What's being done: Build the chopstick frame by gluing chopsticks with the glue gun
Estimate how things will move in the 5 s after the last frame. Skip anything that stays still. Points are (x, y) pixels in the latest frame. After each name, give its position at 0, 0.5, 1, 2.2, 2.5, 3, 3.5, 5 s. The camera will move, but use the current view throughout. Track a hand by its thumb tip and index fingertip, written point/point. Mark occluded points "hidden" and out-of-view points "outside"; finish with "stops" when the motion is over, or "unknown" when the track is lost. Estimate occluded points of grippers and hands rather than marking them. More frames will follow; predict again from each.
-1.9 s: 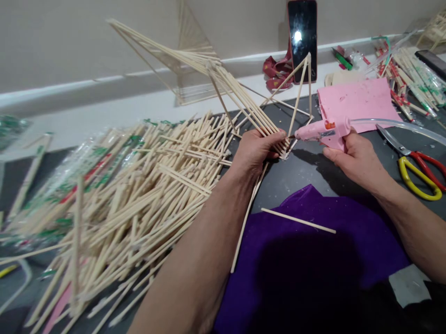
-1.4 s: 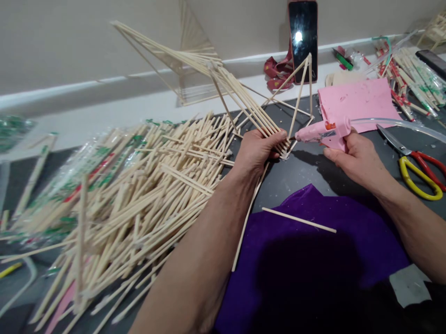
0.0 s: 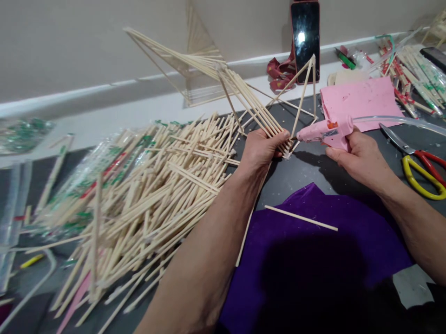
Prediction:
pink glue gun: (332, 131) (333, 130) (335, 128) (336, 129) (336, 128) (339, 126) (343, 126) (418, 80)
partly built chopstick frame: (273, 110) (273, 110) (274, 111) (278, 111) (278, 111) (280, 112) stops
left hand: (291, 134)/(288, 135) (292, 133)/(288, 136) (288, 127)/(286, 134) (279, 129)/(273, 127) (281, 131)/(275, 130) (266, 112)/(265, 128) (258, 114)/(251, 118) (267, 139)/(263, 134)
right hand: (328, 151)/(329, 147) (329, 151)/(330, 147) (330, 149)/(333, 147) (333, 149)/(334, 148) (334, 148)/(335, 147) (334, 148)/(338, 149) (335, 147)/(342, 152) (385, 106)/(389, 109)

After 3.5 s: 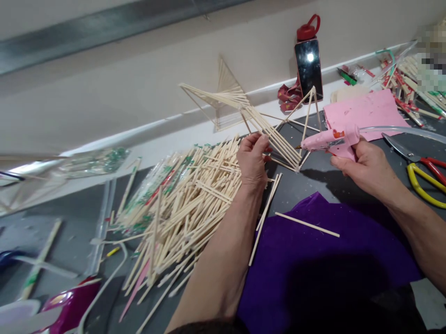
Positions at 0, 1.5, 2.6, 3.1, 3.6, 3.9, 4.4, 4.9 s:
pink glue gun: (339, 140) (396, 101) (374, 116) (380, 118) (408, 108) (396, 111) (385, 115) (381, 116)
left hand: (268, 135)/(263, 138) (276, 154)/(273, 150) (272, 133)/(270, 141) (252, 131)/(245, 127) (240, 123)/(234, 118) (243, 123)/(239, 113) (246, 107)/(247, 103) (247, 108)/(246, 103)
right hand: (333, 159)/(341, 163) (371, 123)/(376, 125) (403, 98)/(365, 111) (393, 110)/(378, 115) (427, 102)/(401, 105) (416, 106)/(391, 108) (401, 110)/(382, 114) (396, 111)/(379, 114)

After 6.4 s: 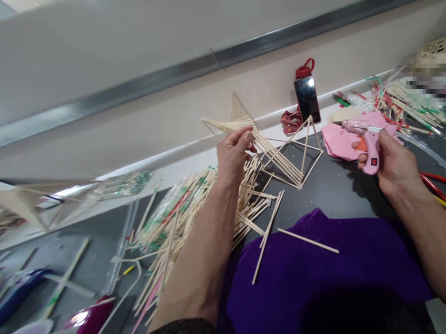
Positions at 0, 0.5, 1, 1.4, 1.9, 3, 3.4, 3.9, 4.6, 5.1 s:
pink glue gun: (368, 136) (371, 136) (367, 139) (372, 136) (375, 134) (375, 133) (372, 134) (365, 136) (307, 89) (306, 104)
partly built chopstick frame: (289, 154) (291, 154) (290, 155) (296, 154) (300, 153) (298, 155) (298, 162) (306, 169) (300, 166) (300, 168)
left hand: (253, 132)/(254, 131) (251, 118)/(250, 108) (261, 143)/(264, 142) (269, 133)/(275, 136) (273, 134)/(278, 136) (273, 135)/(270, 130) (273, 135)/(275, 130) (284, 140)/(286, 130) (277, 142)/(278, 133) (280, 139)/(279, 138)
right hand: (380, 130)/(364, 135) (382, 131)/(367, 133) (376, 135)/(363, 139) (383, 133)/(370, 135) (387, 132)/(374, 132) (386, 129)/(370, 134) (384, 129)/(370, 133) (365, 137)/(360, 140) (302, 97)/(307, 109) (304, 109)/(311, 123)

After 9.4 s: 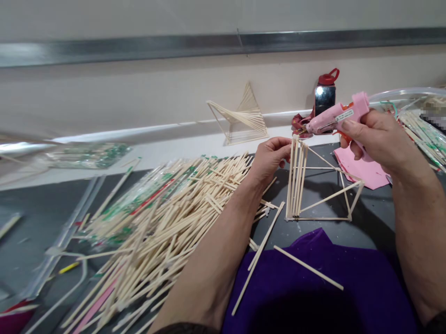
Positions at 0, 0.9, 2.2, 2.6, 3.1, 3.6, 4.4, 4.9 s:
pink glue gun: (344, 116) (339, 123) (348, 117) (347, 118) (349, 117) (353, 114) (393, 130) (382, 168)
left hand: (299, 147)/(296, 148) (298, 146)/(295, 149) (299, 147)/(296, 148) (292, 144)/(289, 141) (289, 138)/(287, 142) (282, 140)/(280, 133) (279, 129)/(281, 122) (281, 136)/(282, 124)
right hand: (338, 124)/(345, 143) (335, 128)/(344, 141) (346, 123)/(346, 134) (341, 126)/(343, 141) (346, 124)/(346, 134) (349, 121)/(349, 130) (397, 127)/(389, 134) (382, 161)/(386, 164)

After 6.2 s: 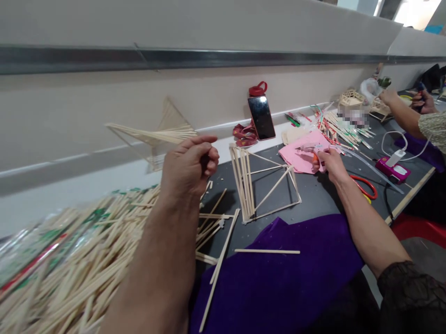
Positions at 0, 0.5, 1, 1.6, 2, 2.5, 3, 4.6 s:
pink glue gun: (315, 152) (313, 157) (310, 158) (306, 159) (312, 163) (312, 163) (312, 163) hidden
wooden chopstick: (219, 268) (219, 268) (219, 268) (219, 268) (219, 268) (219, 268) (204, 239) (200, 211)
left hand: (217, 150)/(214, 140) (217, 152)/(215, 141) (216, 152)/(216, 143) (216, 159)/(217, 147) (218, 169)/(217, 161) (222, 217)/(221, 209) (210, 229)/(217, 220) (216, 193)/(216, 194)

